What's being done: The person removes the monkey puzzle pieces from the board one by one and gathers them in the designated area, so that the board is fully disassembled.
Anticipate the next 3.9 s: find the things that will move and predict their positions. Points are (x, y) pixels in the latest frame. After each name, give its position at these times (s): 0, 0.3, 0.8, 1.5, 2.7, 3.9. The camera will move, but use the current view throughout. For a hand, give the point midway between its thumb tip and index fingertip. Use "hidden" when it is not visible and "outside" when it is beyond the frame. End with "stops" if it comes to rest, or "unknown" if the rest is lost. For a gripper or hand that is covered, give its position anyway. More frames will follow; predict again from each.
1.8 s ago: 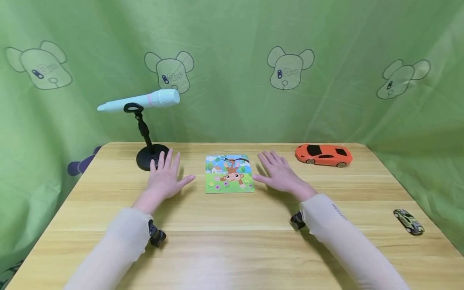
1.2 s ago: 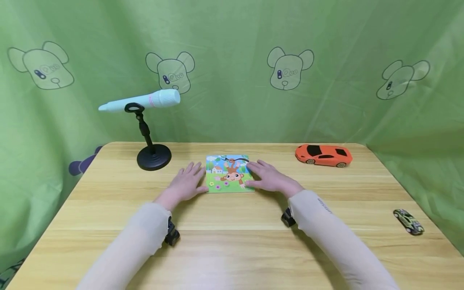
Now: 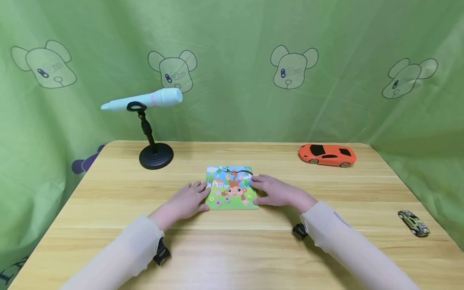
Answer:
monkey puzzle board: (231, 188) (230, 199) (230, 213) stops
corner puzzle piece with cloud and leaves: (215, 174) (213, 183) (213, 196) stops
puzzle piece with monkey tail on branch: (230, 173) (229, 182) (229, 195) stops
corner puzzle piece with branch and sky: (245, 174) (244, 183) (245, 196) hidden hidden hidden
puzzle piece with house: (217, 185) (215, 196) (214, 210) stops
puzzle piece with monkey face: (232, 187) (230, 198) (231, 213) stops
left hand: (223, 198) (220, 210) (219, 226) (218, 212) (219, 203) (219, 203)
right hand: (262, 191) (263, 202) (266, 216) (251, 205) (222, 199) (224, 191)

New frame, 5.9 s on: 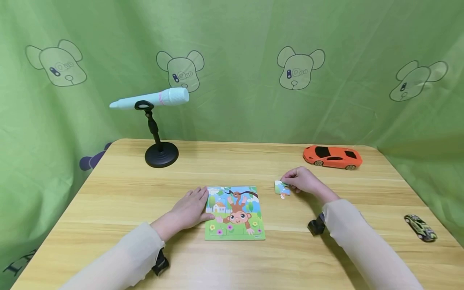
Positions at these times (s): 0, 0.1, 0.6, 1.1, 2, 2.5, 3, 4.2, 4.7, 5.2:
puzzle piece with monkey tail on branch: (233, 194) (233, 194) (233, 194) (233, 194) (233, 194) (232, 195) (233, 193) (233, 194) (251, 184) (291, 183)
right hand: (292, 180) (292, 181) (291, 181) (282, 174) (237, 198) (237, 198) (242, 190) (244, 192) (264, 181) (304, 178)

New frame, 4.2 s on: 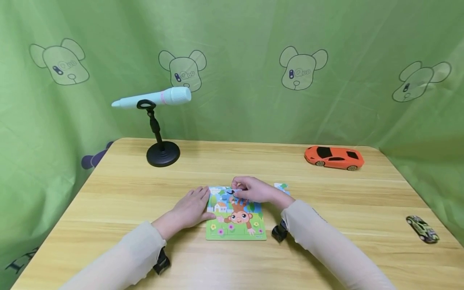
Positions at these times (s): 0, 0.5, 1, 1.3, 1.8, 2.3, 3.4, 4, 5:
puzzle piece with monkey tail on branch: (234, 193) (253, 184) (293, 183) (306, 189) (309, 189) stops
right hand: (246, 192) (266, 181) (306, 178) (318, 183) (319, 184) (319, 183) (262, 194) (256, 204) (256, 194)

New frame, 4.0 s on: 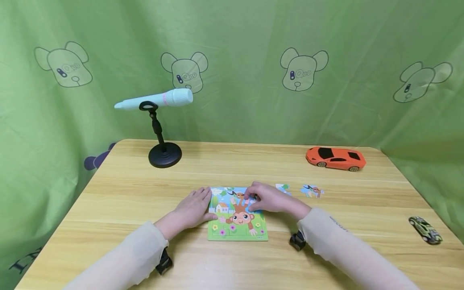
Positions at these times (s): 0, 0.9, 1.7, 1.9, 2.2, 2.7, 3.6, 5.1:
corner puzzle piece with branch and sky: (251, 198) (251, 196) (260, 189) (277, 185) (308, 180) (340, 191) (344, 194) (346, 195)
right hand: (258, 204) (258, 195) (275, 184) (291, 177) (320, 172) (349, 180) (351, 185) (251, 197)

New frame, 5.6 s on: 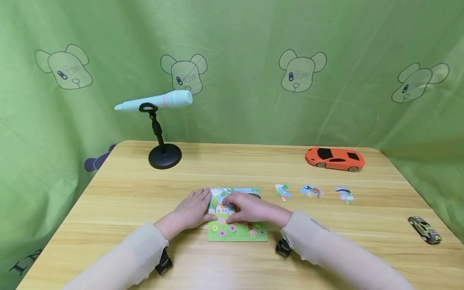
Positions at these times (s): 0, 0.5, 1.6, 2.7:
puzzle piece with house: (221, 211) (221, 212) (224, 210) (290, 219)
right hand: (235, 211) (236, 211) (239, 203) (301, 210)

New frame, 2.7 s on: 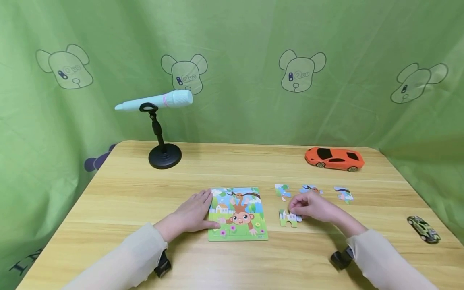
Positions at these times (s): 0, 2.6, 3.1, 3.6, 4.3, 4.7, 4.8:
puzzle piece with monkey face: (238, 213) (238, 213) (237, 213) (239, 212) (250, 210) (290, 211) (296, 212)
right hand: (301, 210) (249, 207) (249, 209) (248, 202) (268, 198) (306, 200) (312, 200)

